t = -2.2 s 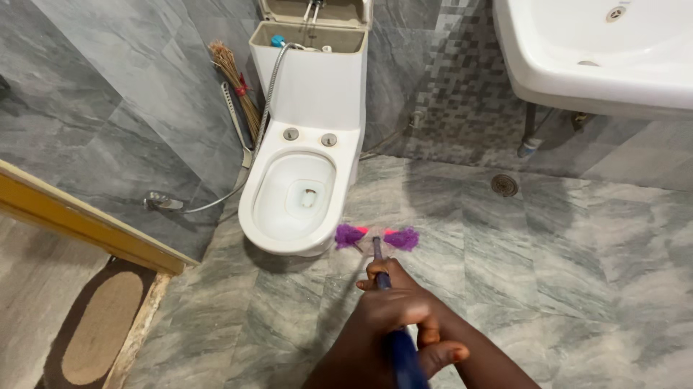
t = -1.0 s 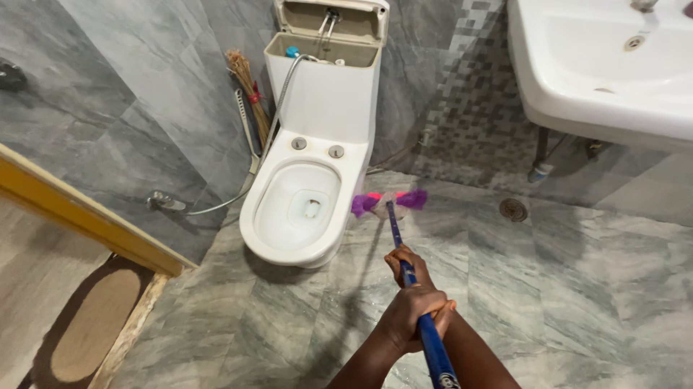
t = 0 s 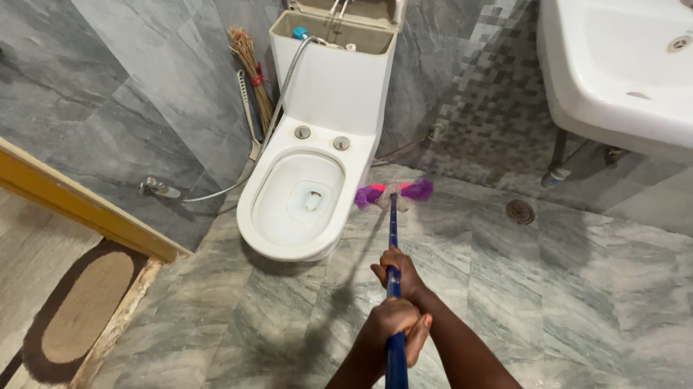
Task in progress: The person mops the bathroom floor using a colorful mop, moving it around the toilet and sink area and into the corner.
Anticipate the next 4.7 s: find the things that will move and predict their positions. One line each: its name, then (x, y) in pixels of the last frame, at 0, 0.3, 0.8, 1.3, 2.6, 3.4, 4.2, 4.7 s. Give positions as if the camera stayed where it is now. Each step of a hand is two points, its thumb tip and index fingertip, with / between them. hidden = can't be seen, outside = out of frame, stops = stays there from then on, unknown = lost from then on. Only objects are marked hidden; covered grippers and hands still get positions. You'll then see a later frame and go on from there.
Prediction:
purple and pink mop with blue handle: (393, 240) (377, 244) (379, 256) (351, 274) (351, 268) (400, 210) (384, 189) (385, 176)
left hand: (426, 322)/(401, 338) (403, 336)/(370, 354) (408, 362)/(383, 377) (384, 364)/(361, 376) (346, 350)/(321, 373) (447, 283)/(423, 297) (400, 242)/(376, 253) (384, 231)/(376, 236)
right hand: (372, 267)/(390, 273) (356, 281)/(374, 282) (366, 293)/(381, 295) (320, 322)/(341, 324) (321, 313)/(346, 309) (391, 240)/(397, 239) (374, 211)/(380, 214) (368, 214)/(376, 212)

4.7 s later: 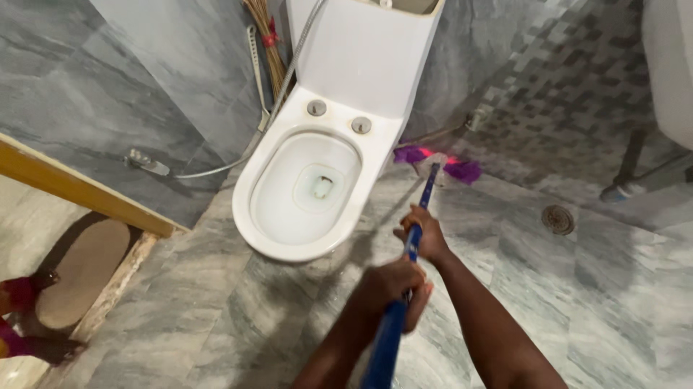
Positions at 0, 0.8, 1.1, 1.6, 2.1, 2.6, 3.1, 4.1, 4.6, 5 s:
purple and pink mop with blue handle: (424, 199) (428, 208) (425, 260) (426, 253) (434, 256) (435, 266) (438, 261) (433, 253) (410, 288) (418, 262)
left hand: (426, 288)/(414, 294) (452, 313)/(433, 318) (447, 388)/outside (446, 381)/(430, 386) (446, 387)/outside outside outside (437, 375)/(431, 374) outside outside
right hand: (394, 233)/(404, 231) (405, 240)/(416, 237) (393, 288)/(414, 290) (398, 283)/(414, 283) (400, 284)/(418, 287) (403, 295)/(422, 296) (406, 285)/(422, 288) (399, 276)/(420, 286) (371, 319)/(397, 328) (382, 286)/(400, 296)

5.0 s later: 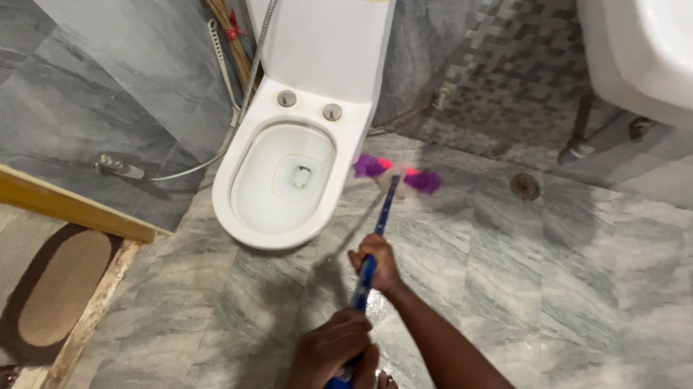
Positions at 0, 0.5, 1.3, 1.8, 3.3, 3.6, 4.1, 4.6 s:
purple and pink mop with blue handle: (380, 227) (371, 244) (382, 225) (362, 251) (419, 218) (417, 231) (407, 210) (389, 215)
left hand: (371, 344)/(361, 352) (363, 365)/(354, 368) (379, 350)/(367, 351) (337, 379)/outside (440, 320)/(427, 312) (444, 348)/(412, 366) (431, 315)/(411, 325) (370, 251)/(369, 245)
right hand: (351, 255)/(368, 263) (346, 283)/(365, 283) (359, 261)/(376, 260) (328, 281)/(347, 286) (382, 247)/(400, 252) (375, 262)/(396, 269) (384, 255)/(396, 241) (372, 249)/(376, 238)

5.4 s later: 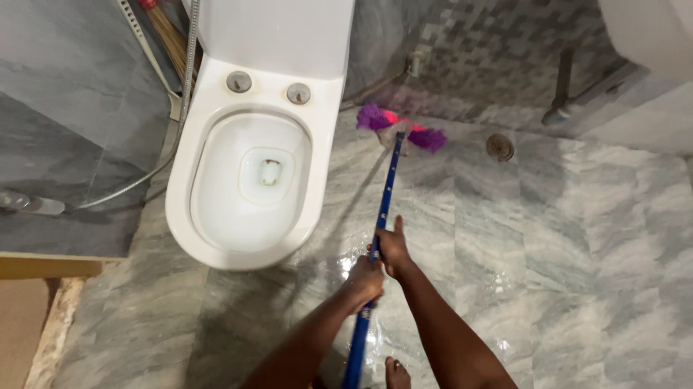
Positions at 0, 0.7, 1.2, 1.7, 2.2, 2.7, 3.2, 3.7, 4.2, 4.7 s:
purple and pink mop with blue handle: (382, 219) (372, 191) (380, 191) (423, 148) (424, 137) (468, 110) (461, 116) (471, 86) (459, 106) (453, 94)
left hand: (377, 264)/(375, 273) (326, 251)/(318, 237) (329, 261)/(320, 244) (386, 192)/(374, 186) (421, 190)/(418, 177) (491, 140)/(478, 127) (514, 136)/(490, 149) (509, 117)/(489, 121) (556, 148)/(507, 161) (526, 160)/(516, 159)
right hand: (376, 234)/(398, 221) (333, 229)/(343, 216) (332, 229)/(357, 231) (377, 168)/(392, 174) (377, 152)/(394, 154) (391, 144)/(403, 136) (411, 142)/(413, 152) (481, 120)/(433, 130) (398, 139)/(417, 158) (404, 141)/(413, 151)

